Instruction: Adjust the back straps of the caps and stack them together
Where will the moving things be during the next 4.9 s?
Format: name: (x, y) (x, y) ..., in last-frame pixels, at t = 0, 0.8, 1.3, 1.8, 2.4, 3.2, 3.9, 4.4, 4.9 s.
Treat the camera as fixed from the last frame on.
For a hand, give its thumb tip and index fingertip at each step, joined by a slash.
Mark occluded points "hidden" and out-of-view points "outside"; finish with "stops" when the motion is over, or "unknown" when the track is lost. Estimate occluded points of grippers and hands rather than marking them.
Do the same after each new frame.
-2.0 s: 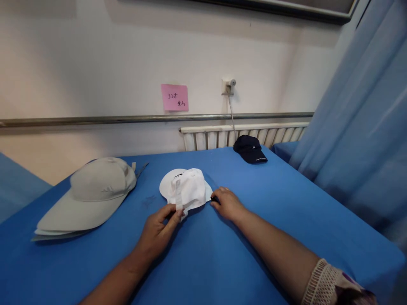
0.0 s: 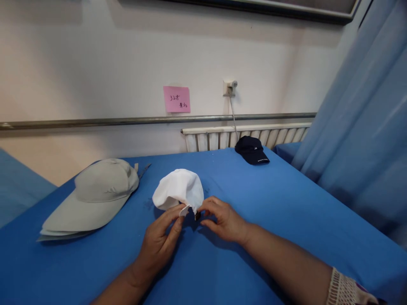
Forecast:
white baseball cap: (179, 189) (180, 191) (181, 189) (181, 189) (176, 194) (177, 200) stops
left hand: (180, 221)/(189, 210) (185, 221)/(192, 211) (184, 220)/(190, 209) (180, 221)/(186, 216) (176, 226)/(174, 241) (182, 227)/(178, 240) (184, 223)/(175, 239) (187, 226)/(181, 241) (187, 226)/(184, 244)
right hand: (204, 224)/(196, 215) (197, 219)/(197, 219) (192, 219)/(194, 213) (197, 217)/(196, 212) (197, 225)/(198, 216) (199, 226)/(198, 218) stops

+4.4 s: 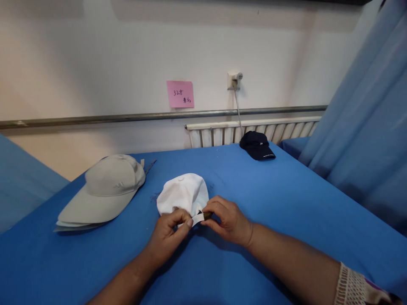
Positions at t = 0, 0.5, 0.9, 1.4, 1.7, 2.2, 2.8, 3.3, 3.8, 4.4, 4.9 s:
left hand: (193, 219)/(186, 234) (193, 219)/(190, 236) (195, 219)/(194, 233) (199, 222)/(201, 230) (198, 221)/(199, 229) (205, 230)/(204, 213) (197, 218)/(195, 218) (193, 215)/(193, 212) (197, 221)/(199, 216) (194, 221)/(193, 208) (196, 220)/(203, 213)
right hand: (203, 223)/(203, 216) (205, 222)/(203, 214) (205, 222)/(203, 215) (202, 227)/(201, 222) (210, 218)/(199, 217) (210, 214)/(205, 214) (214, 205)/(212, 206) (217, 200)/(216, 201) (200, 221)/(191, 210) (208, 213)/(200, 211) (208, 215)/(202, 210)

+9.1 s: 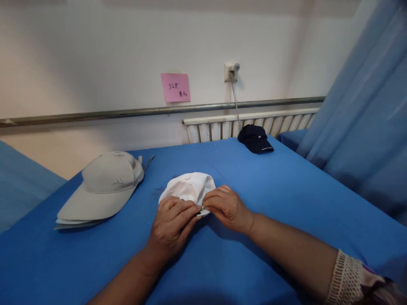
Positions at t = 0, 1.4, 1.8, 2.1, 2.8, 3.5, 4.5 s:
left hand: (197, 214)/(203, 210) (195, 214)/(201, 209) (195, 213)/(201, 209) (196, 213)/(201, 210) (192, 218)/(198, 221) (197, 218)/(198, 216) (165, 191)/(164, 193)
right hand: (208, 207)/(203, 210) (203, 217)/(200, 207) (205, 213)/(201, 210) (205, 211)/(203, 210) (206, 214)/(199, 213) (208, 213)/(204, 217) (212, 215)/(209, 224)

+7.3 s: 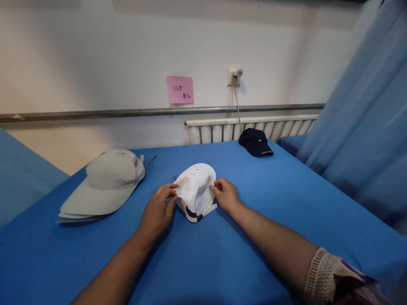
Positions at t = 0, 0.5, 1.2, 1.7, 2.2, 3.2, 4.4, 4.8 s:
white baseball cap: (195, 191) (195, 196) (194, 199) (203, 193) (201, 196) (199, 201) (193, 199) (194, 199)
left hand: (178, 197)/(178, 200) (168, 192)/(171, 193) (167, 191)/(166, 195) (176, 206)/(175, 205) (177, 200)/(181, 201) (180, 217)/(176, 201) (164, 211)/(160, 219) (169, 211)/(165, 206)
right hand: (211, 187)/(212, 188) (216, 197)/(217, 202) (214, 204)/(215, 208) (224, 193)/(225, 197) (223, 195)/(224, 198) (220, 202)/(223, 207) (214, 204)/(217, 211) (213, 204)/(216, 211)

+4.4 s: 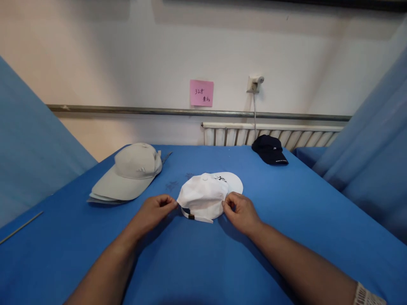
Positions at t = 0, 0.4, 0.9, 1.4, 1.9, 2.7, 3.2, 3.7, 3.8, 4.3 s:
white baseball cap: (208, 195) (209, 195) (197, 193) (202, 188) (296, 174) (296, 173) stops
left hand: (180, 202)/(175, 210) (184, 203)/(180, 198) (173, 191)/(168, 187) unknown
right hand: (225, 203)/(229, 210) (225, 203)/(228, 210) (233, 185)/(236, 180) (237, 182)/(242, 186) (315, 194)/(322, 199) (312, 197)/(317, 194) (312, 199)/(313, 201) (309, 196)/(314, 203) (305, 198)/(311, 204) (216, 197)/(217, 195)

